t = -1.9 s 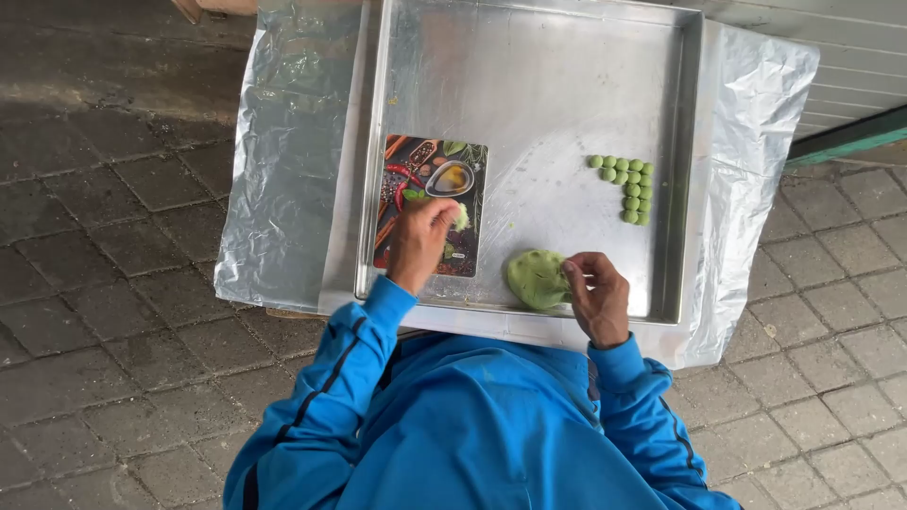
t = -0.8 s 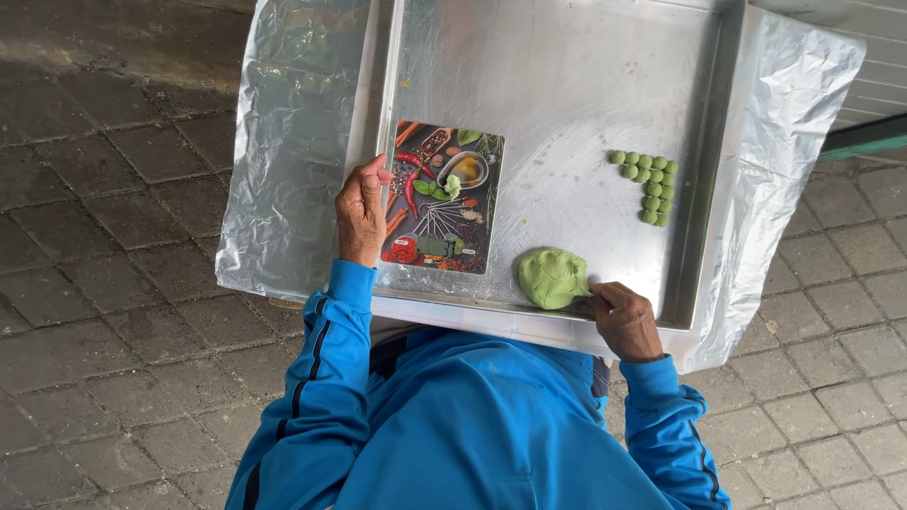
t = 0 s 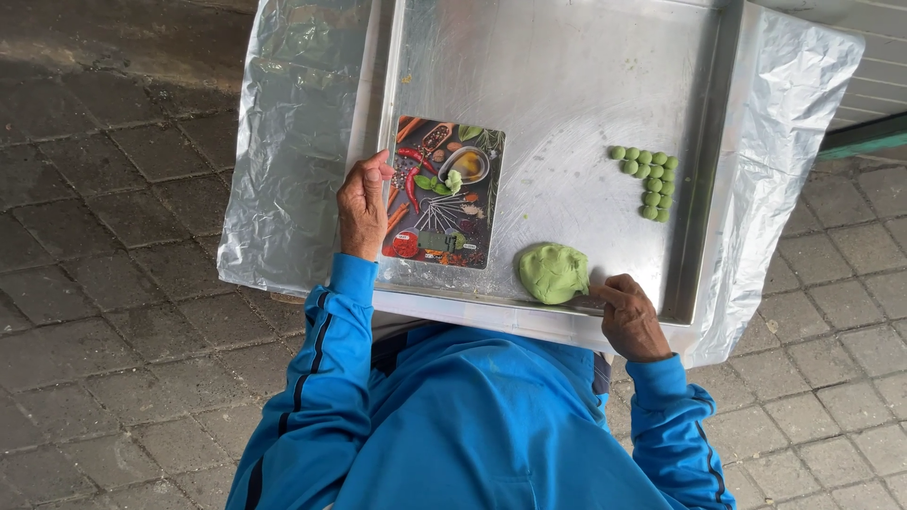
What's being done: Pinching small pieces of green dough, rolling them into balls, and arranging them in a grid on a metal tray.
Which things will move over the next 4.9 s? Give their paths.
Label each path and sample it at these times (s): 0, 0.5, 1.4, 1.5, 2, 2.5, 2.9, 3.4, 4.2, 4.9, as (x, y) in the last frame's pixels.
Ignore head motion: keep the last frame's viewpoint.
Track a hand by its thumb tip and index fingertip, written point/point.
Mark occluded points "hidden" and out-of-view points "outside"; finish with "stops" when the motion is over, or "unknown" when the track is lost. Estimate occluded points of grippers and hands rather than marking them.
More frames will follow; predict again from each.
small piece of green dough: (453, 180) (453, 180) (451, 186) (452, 187) (440, 185) (440, 185) (440, 185) (440, 185) (476, 213) hidden
left hand: (370, 170)/(389, 153) (474, 224)/(477, 208) (448, 188)/(447, 180) (446, 187)/(445, 183) (402, 166)/(406, 136) (373, 169)/(386, 143) (369, 167)/(387, 148) (427, 181)/(422, 160) (473, 219)/(475, 217) (535, 306)/(525, 289)
right hand: (611, 295)/(594, 296) (612, 276)/(608, 268) (580, 259)/(582, 258) (590, 260)/(592, 260) (593, 269)/(596, 268) (587, 269)/(588, 272) (588, 268)/(588, 272) (588, 268)/(587, 271) (573, 270)/(573, 264) (535, 293)/(526, 286)

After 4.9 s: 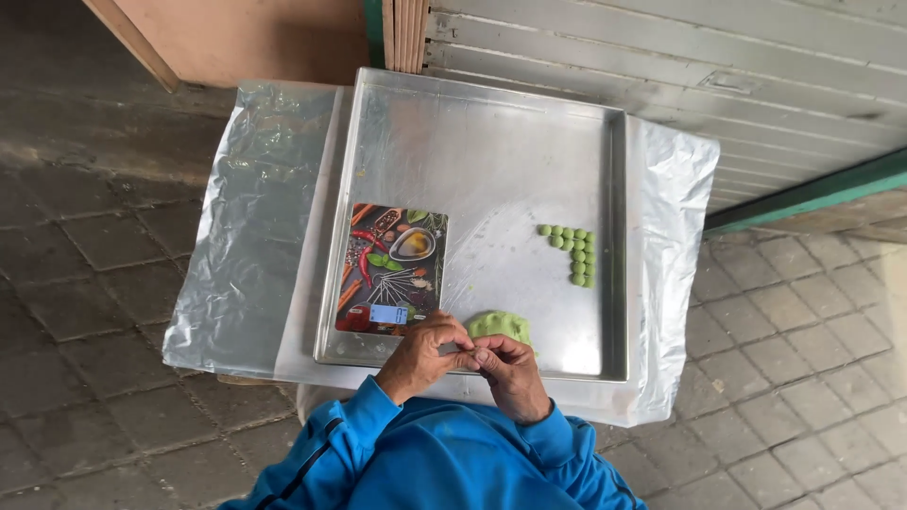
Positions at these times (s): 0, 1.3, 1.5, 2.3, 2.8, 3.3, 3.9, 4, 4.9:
small piece of green dough: hidden (465, 362) (478, 351) (495, 351) (478, 357) (469, 356) (469, 350) (460, 349) (486, 344)
left hand: (480, 366)/(470, 350) (463, 355)/(456, 370) (467, 355)/(474, 344) (490, 345)/(497, 353) (471, 354)/(470, 367) (469, 358)/(475, 347) (462, 352)/(476, 359) (452, 340)/(463, 361) (482, 349)/(479, 344)
right hand: (480, 354)/(472, 348) (459, 377)/(465, 350) (468, 361)/(482, 349) (487, 353)/(492, 348) (484, 364)/(476, 352) (481, 348)/(480, 353) (467, 355)/(475, 344) (463, 362)/(460, 348) (487, 346)/(488, 342)

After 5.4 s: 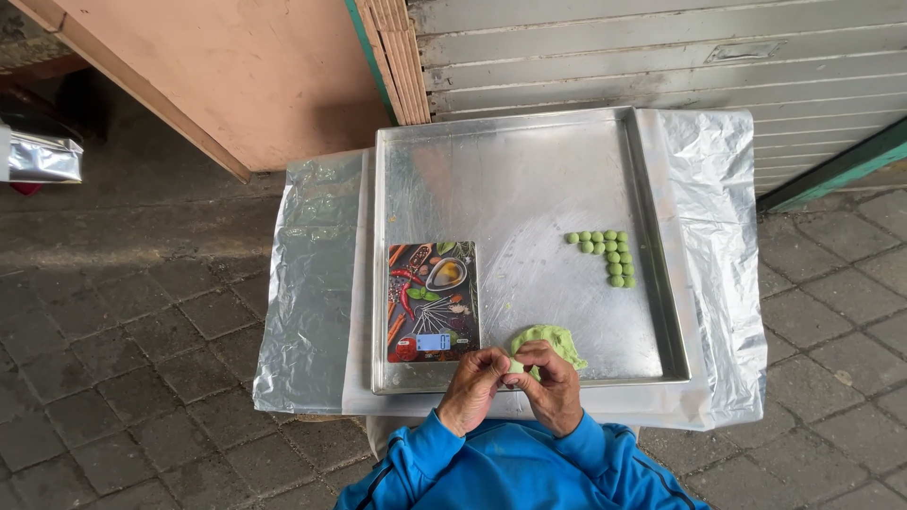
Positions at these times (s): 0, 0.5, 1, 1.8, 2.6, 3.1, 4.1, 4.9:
small piece of green dough: (514, 366) (500, 359) (494, 365) (509, 346) (505, 353) (497, 353) (507, 364) (514, 357)
left hand: (505, 362)/(506, 377) (497, 363)/(505, 361) (483, 361)/(503, 359) (508, 356)/(501, 346) (500, 353)/(509, 340) (498, 364)/(494, 354) (501, 368)/(505, 357) (505, 353)/(513, 356)
right hand: (509, 381)/(516, 362) (510, 362)/(500, 356) (500, 365)/(489, 360) (515, 355)/(510, 345) (509, 360)/(510, 342) (509, 348)/(495, 349) (510, 370)/(504, 367) (518, 363)/(516, 342)

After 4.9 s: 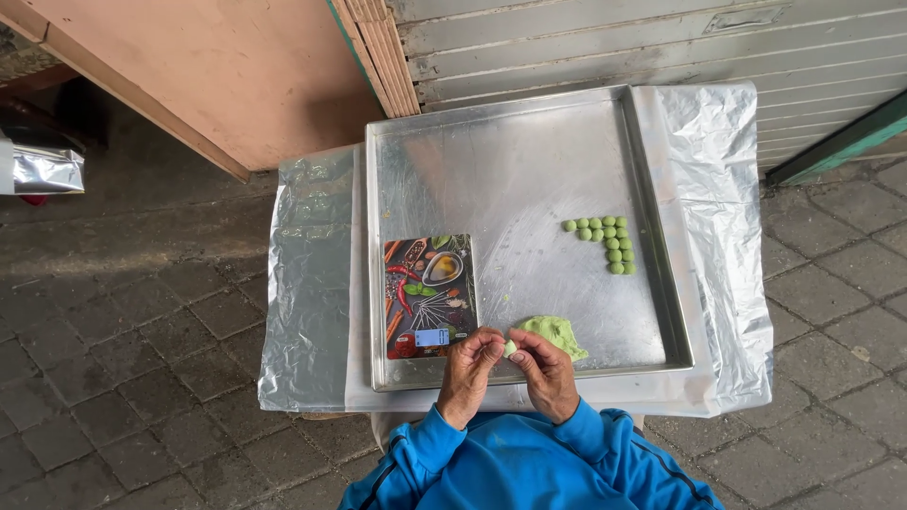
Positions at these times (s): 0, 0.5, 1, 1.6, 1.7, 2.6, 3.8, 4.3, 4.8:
small piece of green dough: (509, 348) (498, 347) (487, 350) (487, 358) (486, 350) (500, 353) stops
left hand: (499, 345)/(507, 348) (495, 351)/(510, 348) (491, 364)/(491, 335) (488, 371)/(492, 356) (489, 362)/(491, 353) (497, 347)/(499, 343) (478, 352)/(496, 360) (490, 352)/(488, 343) (486, 346)/(493, 343)
right hand: (514, 354)/(512, 333) (498, 354)/(505, 343) (494, 350)/(484, 355) (492, 362)/(494, 374) (495, 353)/(497, 342) (502, 345)/(499, 344) (493, 353)/(483, 346) (493, 353)/(496, 337) (498, 356)/(492, 358)

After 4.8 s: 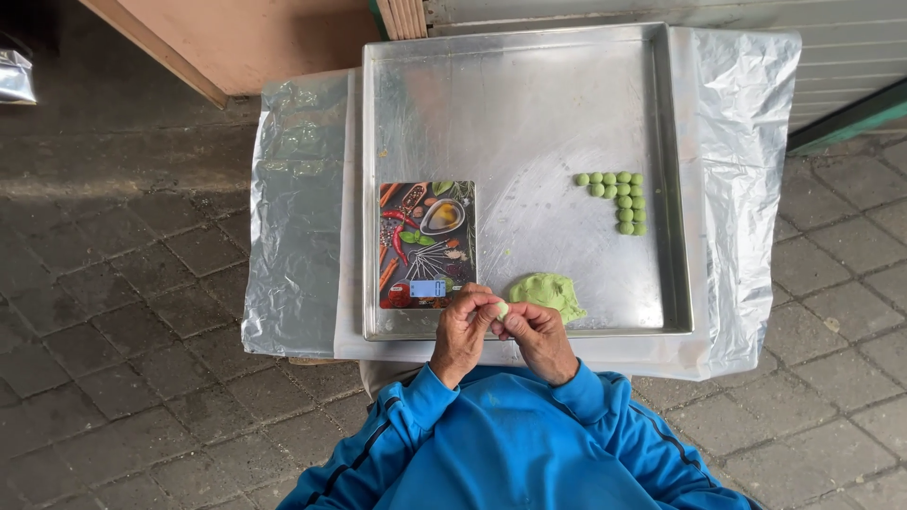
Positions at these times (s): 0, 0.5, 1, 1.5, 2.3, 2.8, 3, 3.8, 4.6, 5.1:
small piece of green dough: (500, 310) (502, 326) (497, 323) (487, 316) (500, 315) (499, 319) (502, 314) (483, 328) (493, 331) (490, 320)
left hand: (495, 301)/(501, 299) (496, 312)/(509, 323) (484, 313)/(498, 328) (473, 309)/(490, 315) (493, 302)/(498, 320) (495, 305)/(504, 322) (490, 298)/(508, 317) (475, 317)/(497, 327) (482, 329)/(496, 328) (483, 311)/(491, 316)
right hand: (505, 313)/(497, 314) (491, 339)/(498, 308) (490, 333)/(492, 311) (493, 312)/(489, 307) (493, 327)/(504, 303) (501, 324)/(498, 295) (503, 321)/(502, 306) (483, 339)/(476, 317) (497, 337)/(493, 329) (485, 332)/(492, 317)

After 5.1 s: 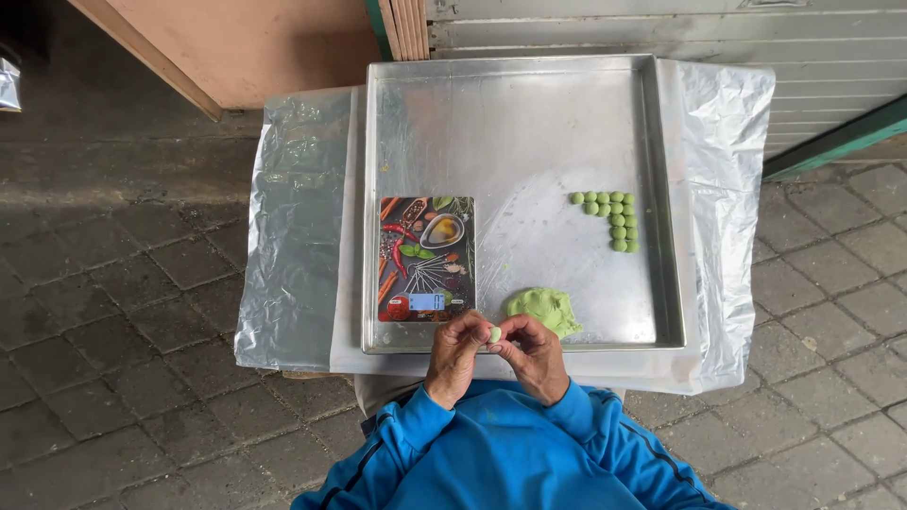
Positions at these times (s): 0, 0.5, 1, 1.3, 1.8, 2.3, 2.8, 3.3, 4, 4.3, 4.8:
small piece of green dough: (493, 334) (504, 334) (505, 338) (504, 337) (504, 330) (501, 321) (514, 325) (512, 323) (502, 320) (497, 323) (507, 332)
left hand: (487, 325)/(494, 330) (493, 335)/(498, 327) (493, 325)/(506, 334) (496, 335)/(500, 333) (499, 333)/(504, 330) (495, 320)/(498, 315) (500, 321)/(514, 324) (509, 327)/(514, 319) (493, 315)/(498, 316) (493, 319)/(499, 314) (499, 327)/(502, 319)
right hand: (488, 346)/(495, 331) (500, 344)/(506, 325) (505, 345)/(508, 328) (513, 344)/(508, 331) (506, 328)/(501, 326) (497, 324)/(493, 322) (508, 331)/(510, 313) (520, 322)/(516, 306) (496, 329)/(502, 316) (496, 330)/(501, 321) (511, 329)/(506, 322)

